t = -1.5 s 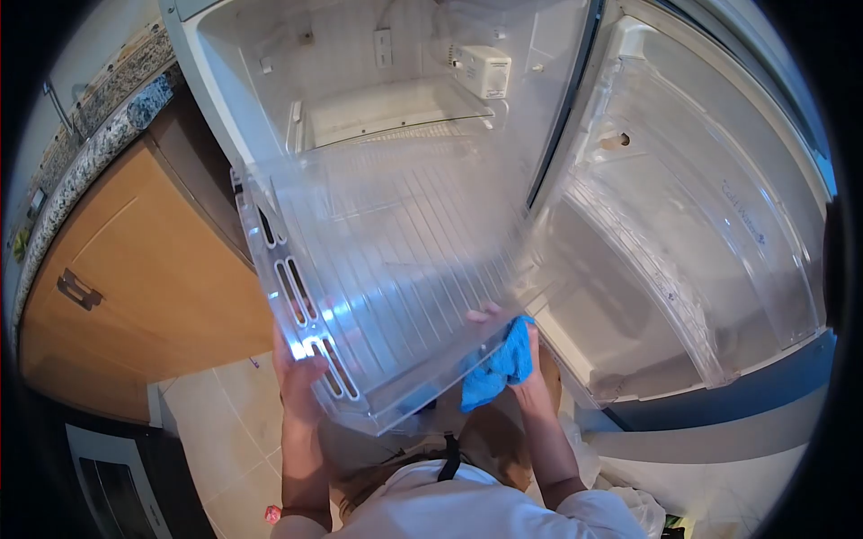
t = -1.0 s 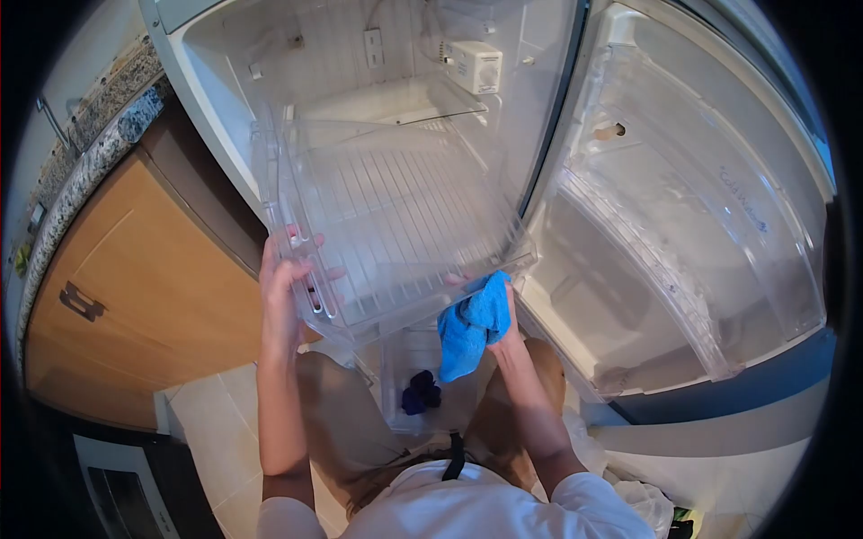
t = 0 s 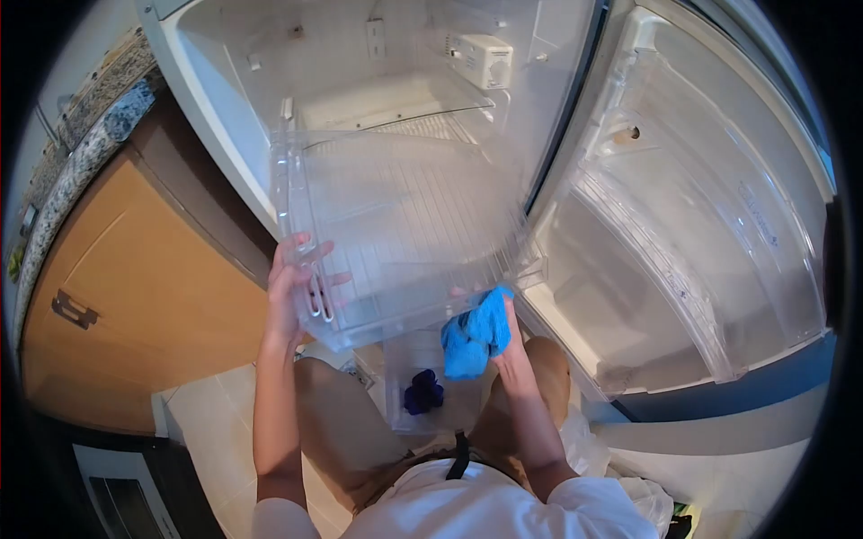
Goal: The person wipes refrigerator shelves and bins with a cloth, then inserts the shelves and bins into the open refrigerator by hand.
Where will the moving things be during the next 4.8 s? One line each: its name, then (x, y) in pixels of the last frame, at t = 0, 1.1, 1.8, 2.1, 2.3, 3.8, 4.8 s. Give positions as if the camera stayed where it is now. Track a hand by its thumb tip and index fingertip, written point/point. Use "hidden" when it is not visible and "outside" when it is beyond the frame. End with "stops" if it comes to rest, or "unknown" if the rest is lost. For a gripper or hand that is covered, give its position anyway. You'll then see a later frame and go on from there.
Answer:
clear ribbed plastic refrigerator tray: (402, 229) (395, 270) (380, 266) (346, 313) (349, 304) (371, 228) (420, 209)
blue cleaning cloth: (476, 334) (482, 383) (476, 300) (475, 254) (473, 250) (537, 403) (583, 368)
left hand: (304, 266)/(308, 235) (332, 372)/(297, 294) (381, 454)/(341, 410) (234, 385)/(234, 374) (250, 362)/(234, 370) (334, 342)/(336, 368) (358, 362)/(359, 363)
right hand: (502, 294)/(478, 294) (510, 334)/(473, 321) (486, 262)/(477, 254) (464, 217)/(453, 209) (460, 211)/(451, 204) (570, 350)/(545, 324) (613, 316)/(598, 281)

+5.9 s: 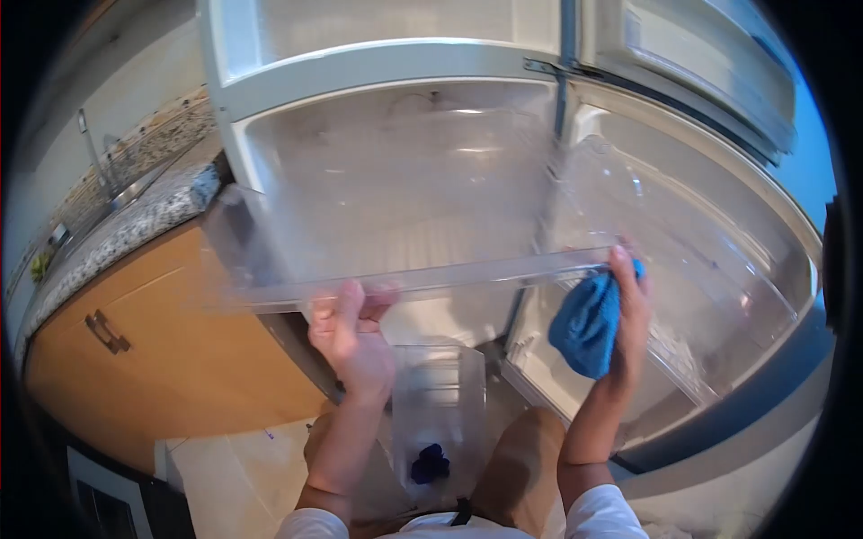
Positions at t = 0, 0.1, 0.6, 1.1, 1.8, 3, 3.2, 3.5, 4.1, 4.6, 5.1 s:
clear ribbed plastic refrigerator tray: (418, 213) (406, 216) (396, 190) (406, 168) (404, 155) (386, 146) (387, 148) (398, 152) (393, 140) (393, 134) (402, 151)
blue cleaning cloth: (588, 323) (591, 311) (539, 291) (525, 268) (482, 253) (482, 240) (482, 230) (489, 248) (491, 228) (483, 225) (496, 262)
left hand: (345, 286)/(350, 298) (340, 282)/(349, 286) (367, 240)/(369, 249) (357, 198)/(361, 204) (360, 181)/(365, 187) (362, 162)/(367, 175) (363, 158)/(369, 168) (367, 179)/(372, 189) (361, 153)/(366, 165) (357, 144)/(363, 157) (363, 188)/(367, 190)
right hand: (619, 245)/(614, 229) (613, 225)/(611, 205) (575, 203)/(572, 181) (574, 183)/(569, 177) (516, 166)/(518, 166) (516, 148)/(504, 158) (512, 144)/(502, 155) (518, 163)/(500, 173) (515, 130)/(503, 145) (506, 123)/(510, 136) (508, 175)/(517, 178)

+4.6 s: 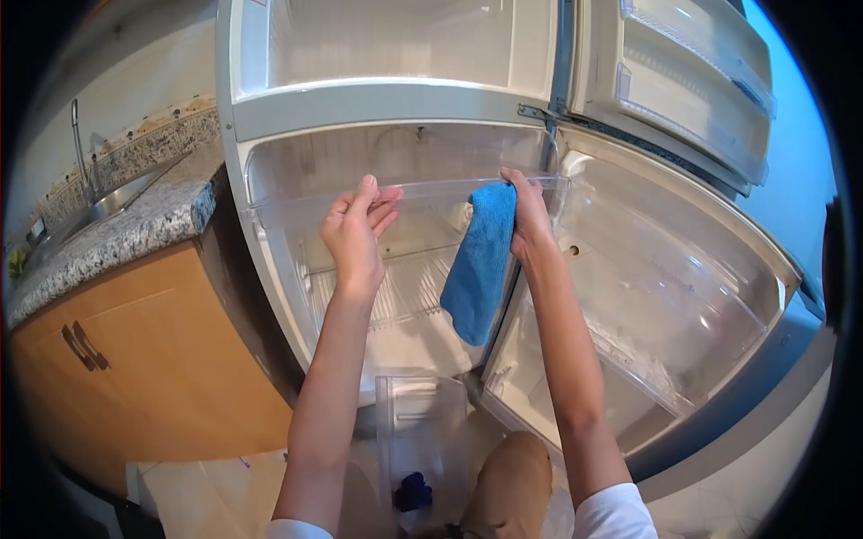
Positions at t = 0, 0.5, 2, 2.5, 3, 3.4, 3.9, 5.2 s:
clear ribbed plastic refrigerator tray: (402, 172) (407, 189) (387, 193) (398, 234) (372, 315) (362, 369) (400, 351) (367, 286)
blue cleaning cloth: (479, 263) (488, 297) (485, 279) (489, 330) (475, 457) (489, 486) (451, 473) (417, 398)
left hand: (370, 180)/(374, 194) (368, 223)/(371, 225) (372, 223)/(371, 226) (369, 286)/(368, 289) (359, 396)/(360, 405) (280, 389)/(273, 395) (322, 281)/(319, 274) (265, 266)/(243, 203)
right hand: (506, 169)/(507, 181) (505, 218)/(507, 219) (535, 202)/(523, 210) (528, 283)/(512, 294) (505, 410)/(489, 420) (512, 434)/(508, 419) (490, 431)/(473, 406) (482, 335)/(449, 336)

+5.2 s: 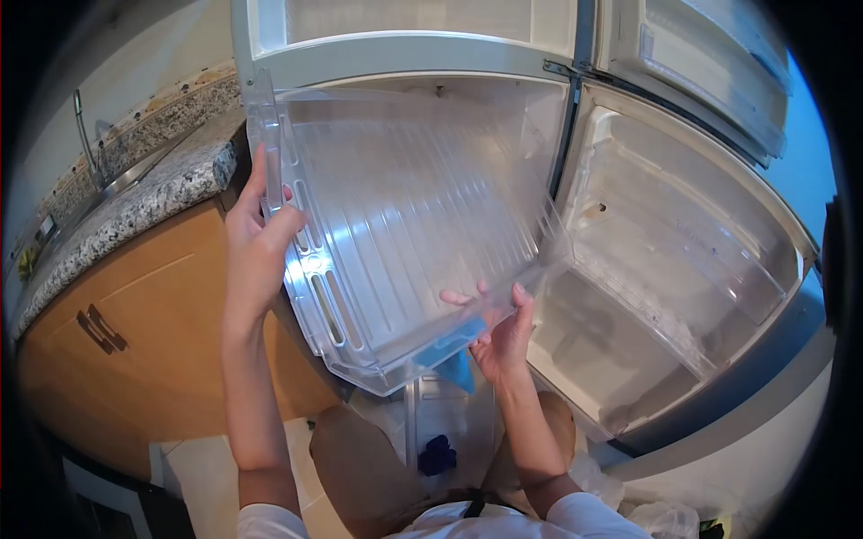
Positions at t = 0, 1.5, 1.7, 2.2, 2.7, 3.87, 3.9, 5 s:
clear ribbed plastic refrigerator tray: (405, 232) (425, 279) (427, 285) (435, 366) (436, 379) (452, 390) (452, 388) (433, 383)
blue cleaning cloth: (453, 352) (483, 427) (481, 432) (493, 484) (488, 448) (478, 461) (477, 461) (476, 426)
left hand: (298, 212)/(271, 152) (292, 282)/(285, 222) (290, 290)/(283, 227) (311, 435)/(278, 387) (354, 410)/(344, 377) (364, 397)/(360, 371) (365, 396)/(361, 371) (401, 460)/(399, 454)
right hand: (520, 284)/(484, 286) (601, 335)/(546, 332) (602, 339)/(549, 330) (522, 439)/(509, 407) (518, 425)/(498, 422) (501, 427)/(500, 421) (499, 426)/(499, 420) (505, 397)/(491, 397)

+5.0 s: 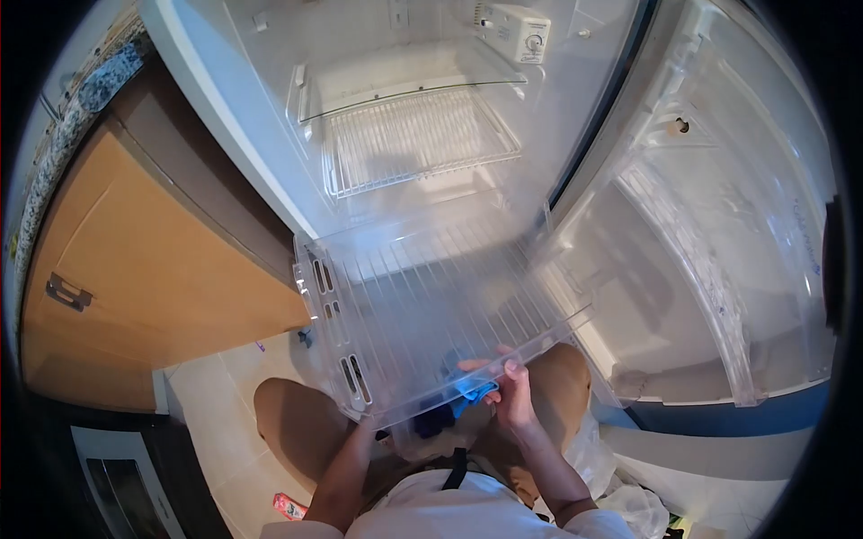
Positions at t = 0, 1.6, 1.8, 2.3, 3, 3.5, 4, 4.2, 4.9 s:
clear ribbed plastic refrigerator tray: (429, 310) (411, 274) (396, 219) hidden hidden hidden hidden hidden hidden
left hand: (388, 391)/(387, 383) (317, 255)/(340, 240) (252, 212)/(305, 204) unknown
right hand: (512, 360)/(496, 349) (531, 398)/(503, 413) (573, 405)/(529, 423) unknown

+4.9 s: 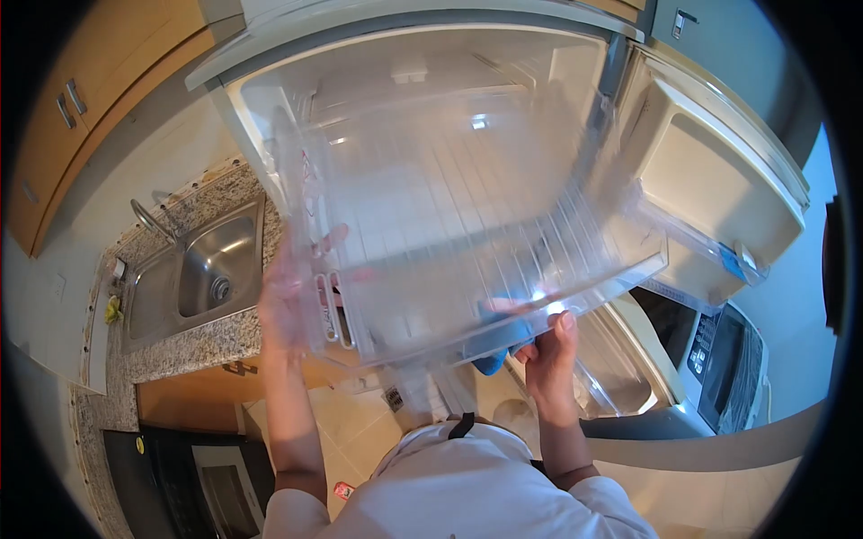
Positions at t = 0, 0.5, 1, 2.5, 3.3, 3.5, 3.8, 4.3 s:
clear ribbed plastic refrigerator tray: (458, 226) (446, 199) (490, 221) (461, 276) (466, 257) (420, 285) (369, 318) (206, 456)
blue cleaning cloth: (499, 337) (491, 330) (503, 351) (517, 320) (516, 330) (508, 334) (488, 372) (247, 327)
left hand: (300, 270)/(302, 204) (270, 225)/(296, 169) (311, 294)/(311, 213) (408, 378)/(408, 348) (365, 395)/(365, 363) (349, 374)/(361, 337) (313, 424)/(314, 381) outside/(223, 522)
right hand: (562, 311)/(542, 285) (568, 269)/(534, 256) (554, 316)/(542, 286) (552, 323)/(548, 284) (572, 325)/(550, 278) (563, 328)/(533, 289) (523, 321)/(481, 317) (242, 254)/(235, 267)

